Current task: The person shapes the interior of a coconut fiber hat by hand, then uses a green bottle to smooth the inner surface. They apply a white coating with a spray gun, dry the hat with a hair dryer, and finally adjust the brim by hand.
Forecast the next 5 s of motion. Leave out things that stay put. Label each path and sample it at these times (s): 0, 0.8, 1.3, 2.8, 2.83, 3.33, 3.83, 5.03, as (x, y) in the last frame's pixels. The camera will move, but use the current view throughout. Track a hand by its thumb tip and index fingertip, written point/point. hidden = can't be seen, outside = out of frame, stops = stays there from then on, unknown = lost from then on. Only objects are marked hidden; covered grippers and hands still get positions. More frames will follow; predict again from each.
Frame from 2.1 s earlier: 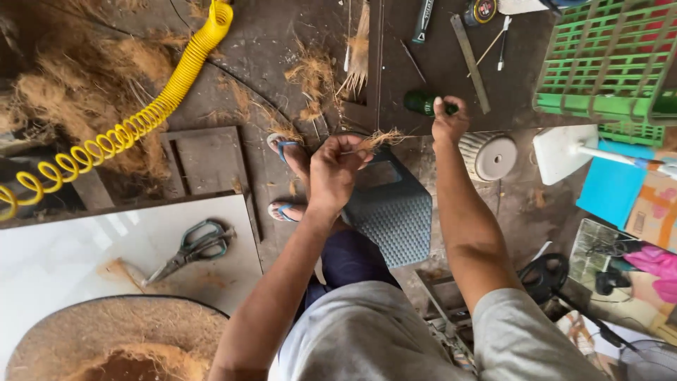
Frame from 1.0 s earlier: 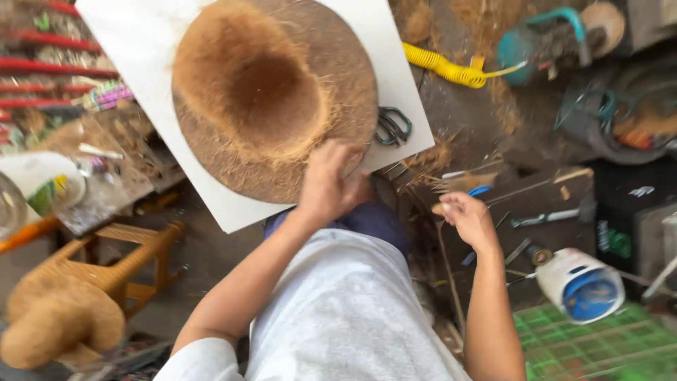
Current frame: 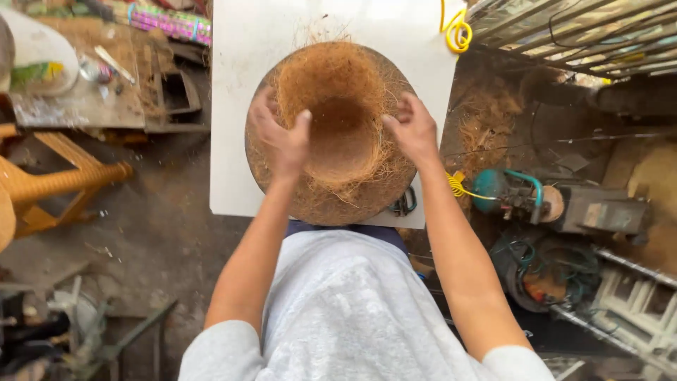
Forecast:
coconut fiber hat on round mold: (334, 132) (333, 132) (334, 134) (334, 134) (334, 134) (334, 134) (334, 134) (313, 102)
green spray gun with metal cup: hidden hidden hidden outside outside outside outside (426, 128)
left hand: (311, 115)/(279, 89) (314, 86)/(302, 72) (283, 48)/(262, 28) (419, 136)/(420, 115) (416, 135)/(415, 116) (341, 151)/(334, 133) (290, 198)/(266, 189) (286, 162)/(275, 152)
right hand: (384, 117)/(401, 98) (344, 82)/(344, 65) (410, 57)/(409, 49) outside outside outside outside (411, 151)/(408, 152)

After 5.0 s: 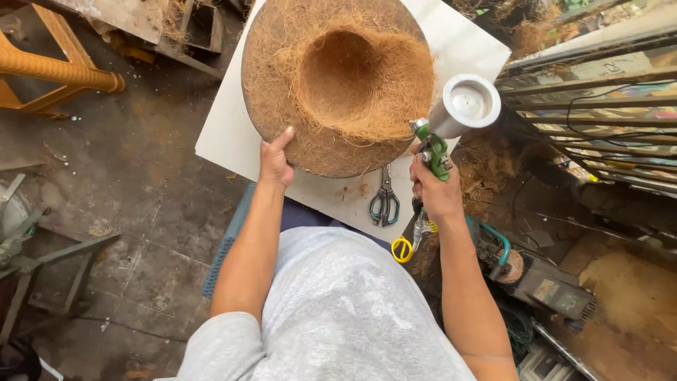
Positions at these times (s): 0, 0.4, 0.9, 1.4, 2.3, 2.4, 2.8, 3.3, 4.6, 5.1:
coconut fiber hat on round mold: (338, 76) (310, 75) (278, 59) (277, 68) (309, 46) (320, 33) (310, 11) (305, 8) (313, 10) (314, 58)
green spray gun with metal cup: (442, 135) (446, 134) (399, 145) (389, 150) (382, 140) (382, 137) (363, 112) (366, 119) (326, 101) (348, 93)
left hand: (290, 122)/(282, 110) (262, 68)/(251, 61) (215, 29)/(195, 17) (212, 38)/(197, 21) (253, 46)/(255, 22) (259, 65)/(258, 32) (265, 96)/(249, 60) (262, 95)/(248, 64) (260, 93)/(250, 65) (237, 76)/(230, 59)
right hand: (417, 156)/(413, 156) (422, 153)/(421, 155) (389, 161)/(395, 170) (379, 161)/(381, 162) (362, 156)/(362, 151) (362, 150)/(363, 157) (346, 146)/(343, 150) (346, 149)/(348, 158) (312, 134)/(316, 143) (333, 118)/(336, 139)

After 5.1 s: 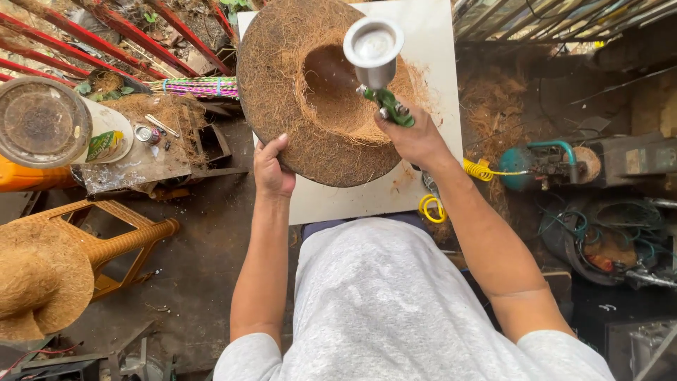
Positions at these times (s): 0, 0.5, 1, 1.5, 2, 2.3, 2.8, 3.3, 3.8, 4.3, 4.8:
coconut fiber hat on round mold: (326, 90) (304, 89) (295, 93) (291, 85) (275, 76) (275, 72) (273, 69) (271, 72) (280, 78) (300, 82) (321, 98)
green spray gun with metal cup: (379, 80) (412, 84) (397, 90) (392, 95) (407, 104) (398, 103) (392, 113) (382, 121) (409, 105) (446, 83) (589, 132)
left hand: (285, 136)/(274, 128) (277, 134)/(264, 126) (273, 139)/(258, 128) (272, 139)/(256, 128) (263, 141)/(249, 132) (264, 140)/(249, 131) (264, 140)/(248, 131) (267, 141)/(251, 132) (265, 150)/(251, 139) (274, 147)/(260, 138) (279, 148)/(282, 139)
right hand: (372, 112)/(382, 126) (401, 116)/(414, 129) (386, 124)/(399, 133) (388, 124)/(399, 134) (395, 131)/(405, 141) (393, 132)/(402, 143) (386, 143)/(399, 151) (379, 150)/(389, 154) (393, 138)/(404, 145) (425, 116)/(432, 121) (535, 142)/(535, 133)

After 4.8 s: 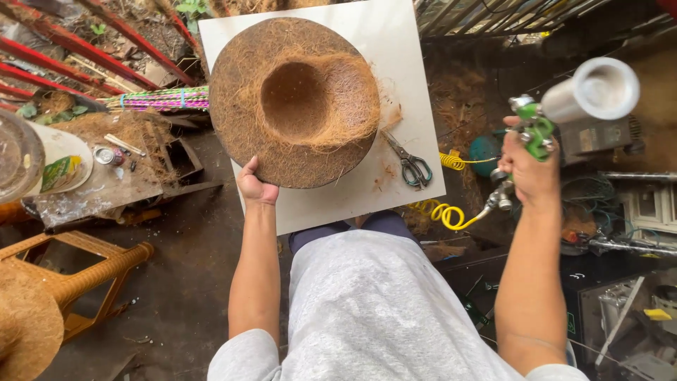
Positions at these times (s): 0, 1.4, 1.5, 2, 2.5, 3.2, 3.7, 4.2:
green spray gun with metal cup: (555, 116) outside outside outside outside outside outside outside
left hand: (256, 157)/(257, 147) outside outside outside outside outside outside outside
right hand: (508, 130)/(506, 121) outside outside outside outside outside outside outside

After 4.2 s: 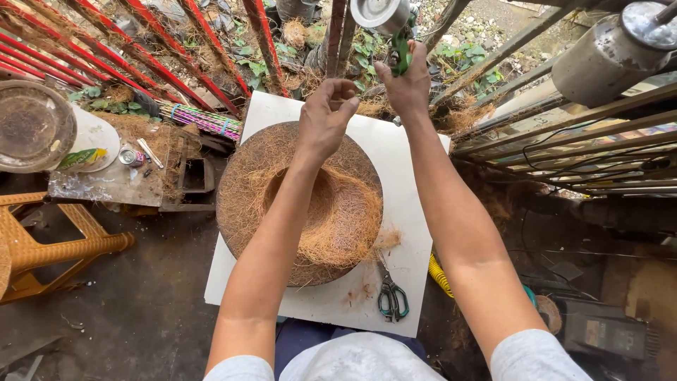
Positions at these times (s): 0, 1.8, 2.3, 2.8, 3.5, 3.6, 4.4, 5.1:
coconut fiber hat on round mold: (300, 203) hidden hidden (414, 238) (293, 264) (288, 263) (279, 265) (281, 268)
black hair dryer: hidden hidden hidden outside (347, 285) (331, 280) (284, 288) (320, 271)

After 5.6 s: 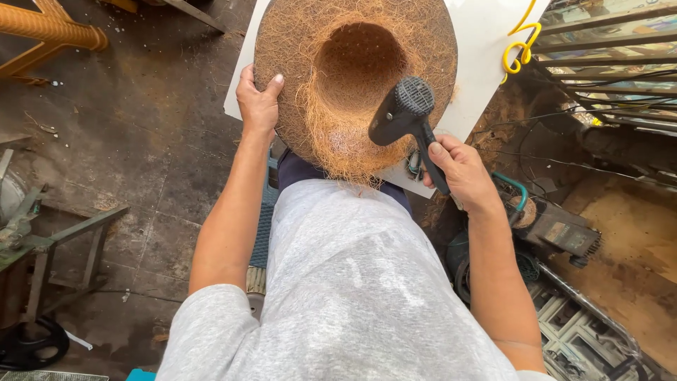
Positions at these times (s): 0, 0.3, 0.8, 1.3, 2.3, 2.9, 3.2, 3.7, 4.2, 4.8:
black hair dryer: (405, 119) (384, 123) (472, 80) (440, 56) (440, 60) (413, 57) (382, 56) (390, 56) (536, 42) (478, 51)
left hand: (281, 75)/(257, 60) (280, 76)/(257, 62) (288, 96)/(275, 90) (325, 157)/(315, 153) (285, 121)/(253, 94) (287, 86)/(262, 37) (290, 86)/(267, 35) (295, 100)/(267, 53) (299, 100)/(283, 54) (332, 133)/(347, 114)
right hand: (429, 144)/(418, 150) (413, 152)/(400, 152) (475, 120)/(459, 122) (459, 93)/(434, 100) (449, 102)/(436, 105) (421, 99)/(417, 100) (407, 92)/(395, 95) (413, 88)/(403, 91) (510, 85)/(526, 68) (460, 87)/(475, 72)

